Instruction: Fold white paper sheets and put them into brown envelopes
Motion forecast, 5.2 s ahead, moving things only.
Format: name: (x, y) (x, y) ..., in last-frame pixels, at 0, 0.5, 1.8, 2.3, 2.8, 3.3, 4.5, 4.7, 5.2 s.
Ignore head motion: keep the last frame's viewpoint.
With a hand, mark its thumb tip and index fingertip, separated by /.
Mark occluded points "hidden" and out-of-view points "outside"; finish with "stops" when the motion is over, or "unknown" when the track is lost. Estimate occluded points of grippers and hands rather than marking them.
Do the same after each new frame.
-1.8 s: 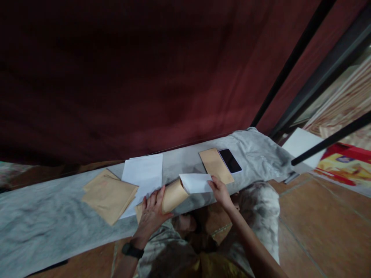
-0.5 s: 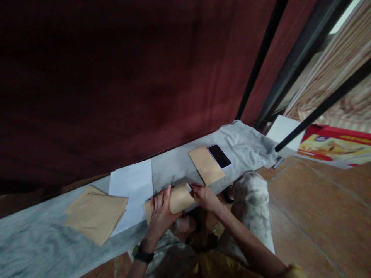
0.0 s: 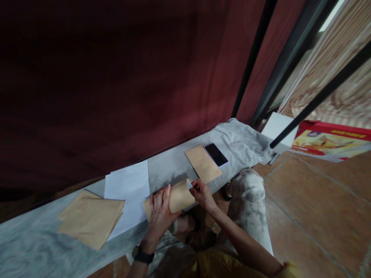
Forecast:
brown envelope: (170, 198) (174, 190) (175, 176) stops
left hand: (176, 208)/(169, 187) (175, 202)/(162, 186) (171, 189)/(167, 179) (171, 200)/(174, 191) (168, 201)/(174, 192) (181, 168)/(179, 159) (186, 202)/(186, 191) stops
right hand: (192, 190)/(193, 189) (193, 188)/(194, 188) (188, 190)/(189, 185) (192, 192)/(191, 186) (192, 190)/(190, 184) (187, 192)/(184, 182) (176, 179)/(173, 171) (174, 171)/(174, 162) (174, 170)/(176, 160)

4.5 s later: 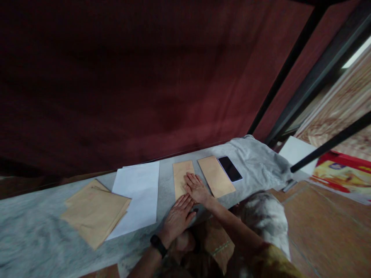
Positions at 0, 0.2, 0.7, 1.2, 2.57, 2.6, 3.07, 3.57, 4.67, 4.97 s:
left hand: (194, 213)/(196, 201) (194, 214)/(197, 199) (193, 214)/(197, 199) (190, 210)/(196, 201) (193, 189)/(196, 178) (193, 189)/(196, 179) (190, 207)/(194, 196) (183, 202)/(179, 191) (184, 198)/(185, 186) (184, 198)/(185, 187)
right hand: (186, 186)/(185, 177) (185, 177)/(187, 167) (186, 176)/(189, 166) (193, 193)/(191, 183) (194, 205)/(192, 193) (195, 205)/(192, 193) (198, 203)/(193, 197) (191, 217)/(187, 204) (201, 199)/(196, 202) (197, 207)/(195, 195)

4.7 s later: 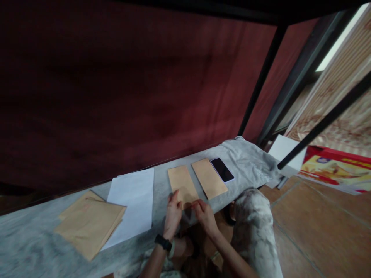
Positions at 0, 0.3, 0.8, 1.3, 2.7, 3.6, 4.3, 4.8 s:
left hand: (179, 202)/(179, 190) (179, 202)/(180, 191) (191, 178)/(189, 169) (193, 184)/(192, 174) (192, 221)/(196, 205) (189, 200)/(192, 189) (191, 183)/(190, 173) (186, 205)/(188, 193)
right hand: (195, 200)/(190, 205) (191, 209)/(188, 197) (190, 209)/(188, 196) (190, 210)/(188, 196) (182, 178)/(186, 169) (193, 220)/(193, 202) (194, 219)/(190, 204) (193, 222)/(190, 207)

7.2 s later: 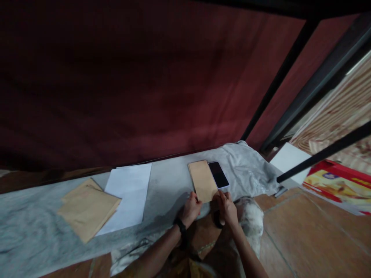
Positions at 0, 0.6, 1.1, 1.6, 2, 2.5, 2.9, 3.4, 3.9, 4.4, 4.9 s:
white paper sheet: (127, 195) (127, 195) (127, 195) (127, 195) (127, 195) (127, 197) (154, 198) (170, 193) (169, 190) stops
right hand: (219, 198)/(218, 192) (220, 199)/(218, 190) (220, 200)/(219, 192) (220, 201)/(219, 192) (186, 217)/(181, 204) (182, 218)/(179, 205) (182, 205)/(179, 199) (191, 197)/(189, 191) (174, 208)/(174, 195) (172, 210)/(177, 195) (177, 205)/(179, 193)

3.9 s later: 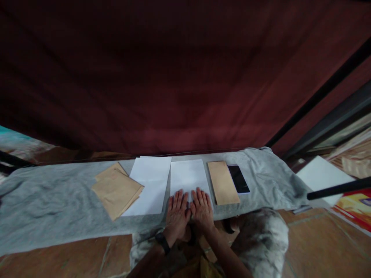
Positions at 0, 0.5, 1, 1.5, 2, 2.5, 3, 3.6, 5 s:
left hand: (186, 208)/(187, 195) (188, 177)/(187, 168) (189, 193)/(190, 183) (188, 217)/(193, 201) (186, 218)/(189, 204) (174, 212)/(188, 207) (174, 211)/(190, 208) (190, 202)/(194, 192) (203, 173)/(206, 166)
right hand: (193, 204)/(193, 192) (190, 206)/(196, 192) (195, 202)/(197, 190) (188, 179)/(191, 170) (198, 190)/(201, 178) (204, 219)/(201, 204) (206, 220)/(200, 205) (197, 210)/(197, 196) (195, 209)/(197, 195)

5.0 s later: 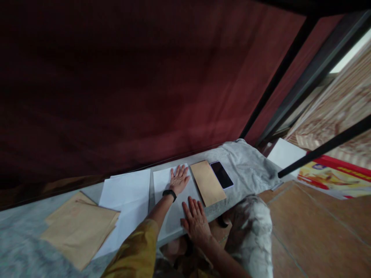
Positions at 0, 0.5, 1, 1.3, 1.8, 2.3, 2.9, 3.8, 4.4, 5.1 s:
white paper sheet: (176, 198) (176, 196) (177, 196) (176, 197) (171, 207) (173, 206) (177, 204) stops
left hand: (188, 179)/(189, 170) (181, 225)/(184, 209) (168, 235)/(176, 222) (160, 235)/(170, 221) (152, 220)/(154, 219) (154, 221)/(148, 207) (159, 220)/(158, 206) (174, 212)/(176, 198) (171, 207)/(162, 196) (169, 212)/(162, 200)
right hand: (185, 220)/(184, 204) (189, 226)/(184, 212) (199, 225)/(189, 216) (202, 221)/(192, 214) (201, 215)/(199, 204) (198, 209)/(196, 202) (191, 212)/(188, 200) (176, 204)/(173, 195) (182, 197)/(188, 185) (187, 215)/(191, 200)

